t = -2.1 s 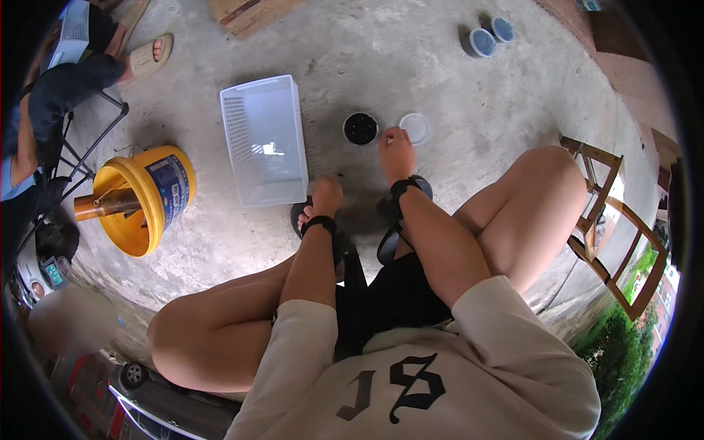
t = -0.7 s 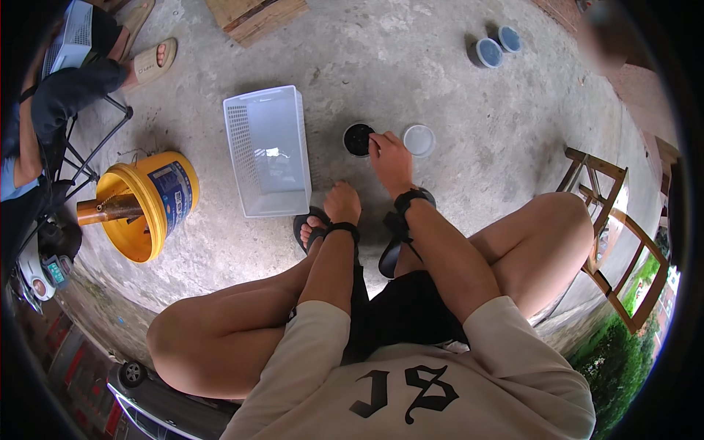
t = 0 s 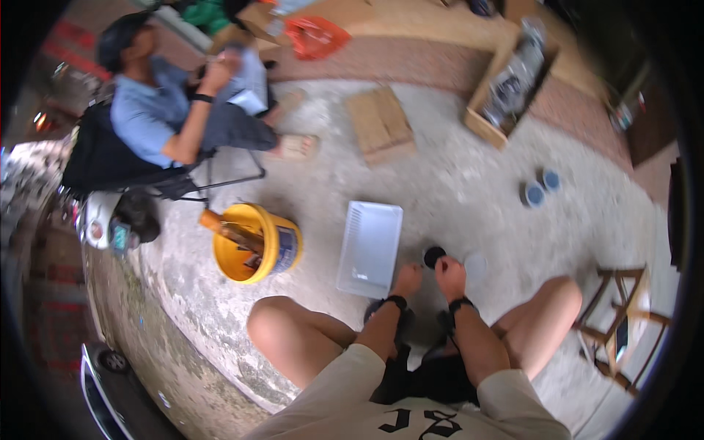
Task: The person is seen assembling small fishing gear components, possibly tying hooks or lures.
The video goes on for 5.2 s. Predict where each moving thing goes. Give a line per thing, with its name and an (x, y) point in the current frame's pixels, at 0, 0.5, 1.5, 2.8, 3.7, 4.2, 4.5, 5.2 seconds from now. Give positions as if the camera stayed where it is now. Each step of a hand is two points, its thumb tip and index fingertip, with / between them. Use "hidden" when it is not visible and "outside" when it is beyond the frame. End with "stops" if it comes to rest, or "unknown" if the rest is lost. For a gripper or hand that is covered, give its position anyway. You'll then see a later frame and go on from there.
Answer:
thin metal threading pin: hidden hidden (439, 233) (452, 232) (459, 224) (453, 228) (447, 234) (446, 232)
left hand: (420, 265)/(419, 269) (423, 237)/(423, 240) (436, 234)/(438, 243) (445, 232)/(441, 237) (455, 224)/(454, 233) (449, 222)/(451, 237) (442, 225)/(443, 238) (439, 222)/(441, 234)
right hand: (441, 260)/(441, 262) (431, 241)/(427, 242) (446, 238)/(441, 228) (458, 237)/(457, 237) (461, 225)/(463, 230) (458, 229)/(461, 229) (457, 241)/(449, 233) (454, 230)/(452, 226)

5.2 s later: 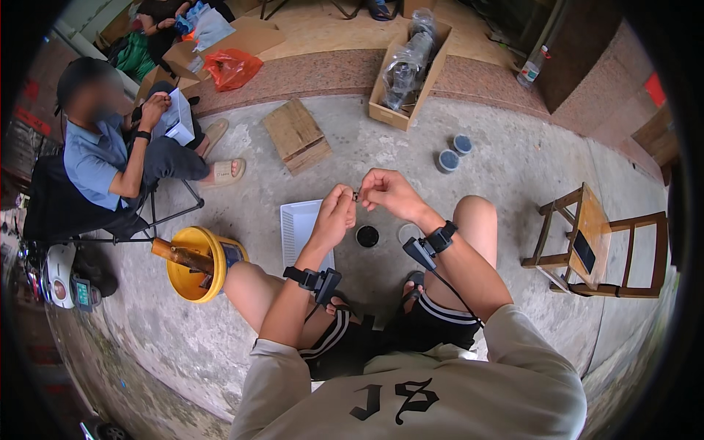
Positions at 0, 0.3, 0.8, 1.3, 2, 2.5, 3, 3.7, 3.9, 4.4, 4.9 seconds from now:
thin metal threading pin: (357, 197) (357, 197) (358, 194) (355, 194) (358, 188) (359, 184) (360, 183) (369, 180) (372, 187) (370, 193) (351, 201)
left hand: (349, 190)/(354, 200) (350, 194)/(355, 202) (351, 190)/(355, 200) (348, 190)/(352, 201) (356, 193)/(359, 200) (357, 189)/(356, 193) (356, 184)/(359, 188) (359, 182)/(361, 187) (363, 190)/(363, 192) (367, 201)/(370, 204) (342, 196)/(349, 207)
right hand: (364, 194)/(361, 191) (363, 198)/(359, 197) (361, 198)/(363, 196) (363, 197)/(358, 188) (367, 194)/(370, 198) (369, 187)/(365, 185) (366, 184)/(364, 181) (375, 184)/(376, 183) (378, 191)/(380, 191) (379, 208)/(377, 203) (360, 205)/(353, 196)

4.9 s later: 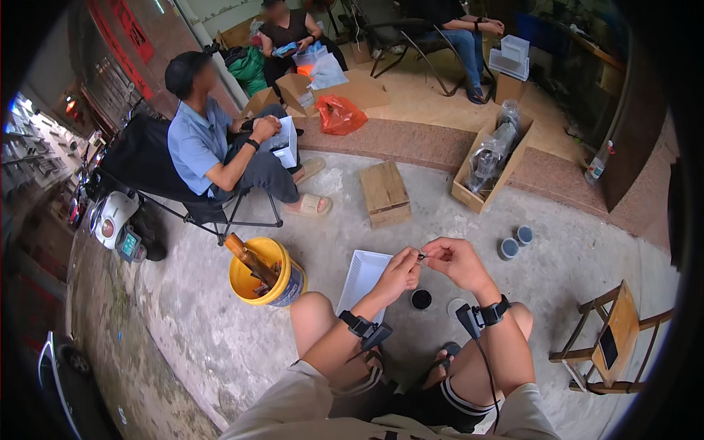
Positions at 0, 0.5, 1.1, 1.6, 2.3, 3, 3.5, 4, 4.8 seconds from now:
thin metal threading pin: (424, 256) (419, 250) (426, 249) (422, 243) (422, 244) (420, 243) (421, 241) (418, 239) (420, 252)
left hand: (417, 251)/(420, 261) (414, 245)/(419, 256) (421, 251)/(424, 258) (416, 244)/(421, 253) (416, 246)/(419, 256) (415, 244)/(417, 256) (406, 243)/(406, 255) (396, 242)/(397, 254) (416, 255)/(417, 265)
right hand: (430, 261)/(426, 252) (423, 248)/(423, 248) (430, 242)/(428, 249) (431, 242)/(426, 248) (430, 242)/(426, 246) (427, 243)/(423, 248) (436, 238)/(433, 245) (439, 235)/(437, 241) (423, 256)/(419, 261)

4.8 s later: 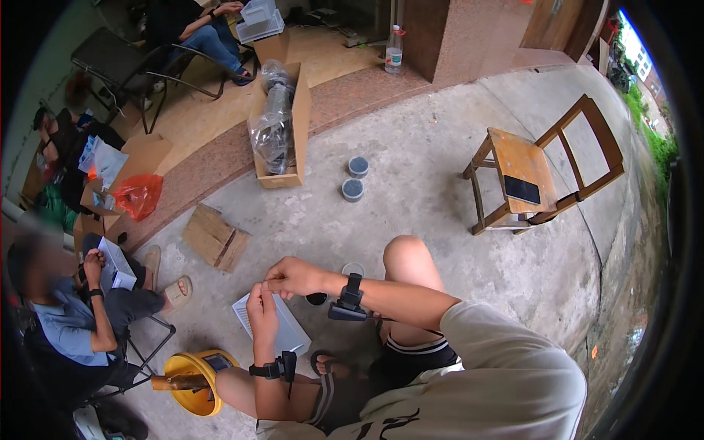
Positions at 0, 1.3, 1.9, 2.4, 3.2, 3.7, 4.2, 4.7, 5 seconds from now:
left hand: (265, 287)/(274, 292) (268, 288)/(271, 293) (269, 302)/(271, 314) (288, 310)/(294, 312) (290, 308)/(294, 313) (294, 316)/(291, 312) (294, 311)/(296, 310) (295, 300)/(299, 299) (303, 294)/(301, 295)
right hand: (268, 285)/(271, 290) (288, 271)/(287, 271) (326, 283)/(327, 283) (320, 295)/(320, 294) (318, 292)/(321, 293) (309, 295)/(314, 294) (318, 289)/(320, 286) (304, 287)/(306, 286) (293, 291)/(295, 298)

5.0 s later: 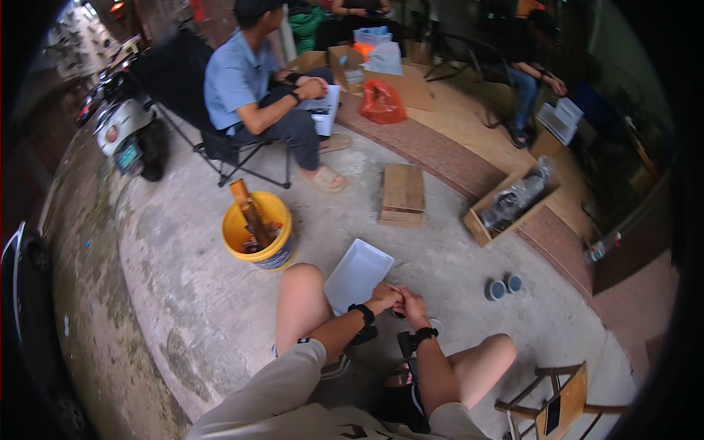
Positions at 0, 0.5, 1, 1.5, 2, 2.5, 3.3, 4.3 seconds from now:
left hand: (407, 297)/(402, 296) (412, 304)/(410, 303) (408, 303)/(407, 306) (406, 302)/(405, 306) (404, 313)/(402, 314) (408, 305)/(407, 305) (400, 307)/(397, 306) (397, 289)/(406, 300)
right hand: (403, 288)/(396, 292) (413, 300)/(408, 302) (410, 301)/(405, 304) (411, 303)/(406, 306) (409, 309)/(406, 315) (420, 331)/(415, 332) (426, 330)/(421, 332) (405, 305)/(407, 304)

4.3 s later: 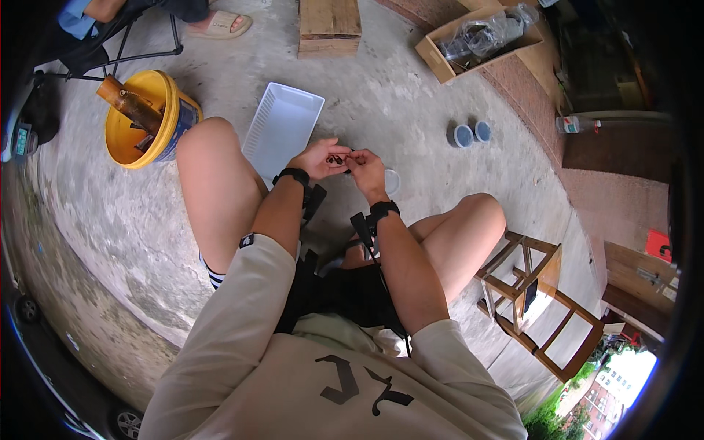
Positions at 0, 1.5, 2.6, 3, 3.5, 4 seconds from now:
handful of small black beads: (334, 161) hidden (333, 173) (330, 172) (327, 171) (324, 171)
left hand: (335, 139)/(350, 151) (319, 177)/(325, 173) (335, 157)/(344, 162) (336, 157)/(345, 164) (318, 160)/(326, 167) (324, 154)/(331, 158)
right hand: (349, 158)/(352, 156) (354, 165)/(353, 163) (339, 169)/(340, 165) (351, 162)/(352, 160) (352, 160)/(356, 159) (358, 156)/(359, 157)

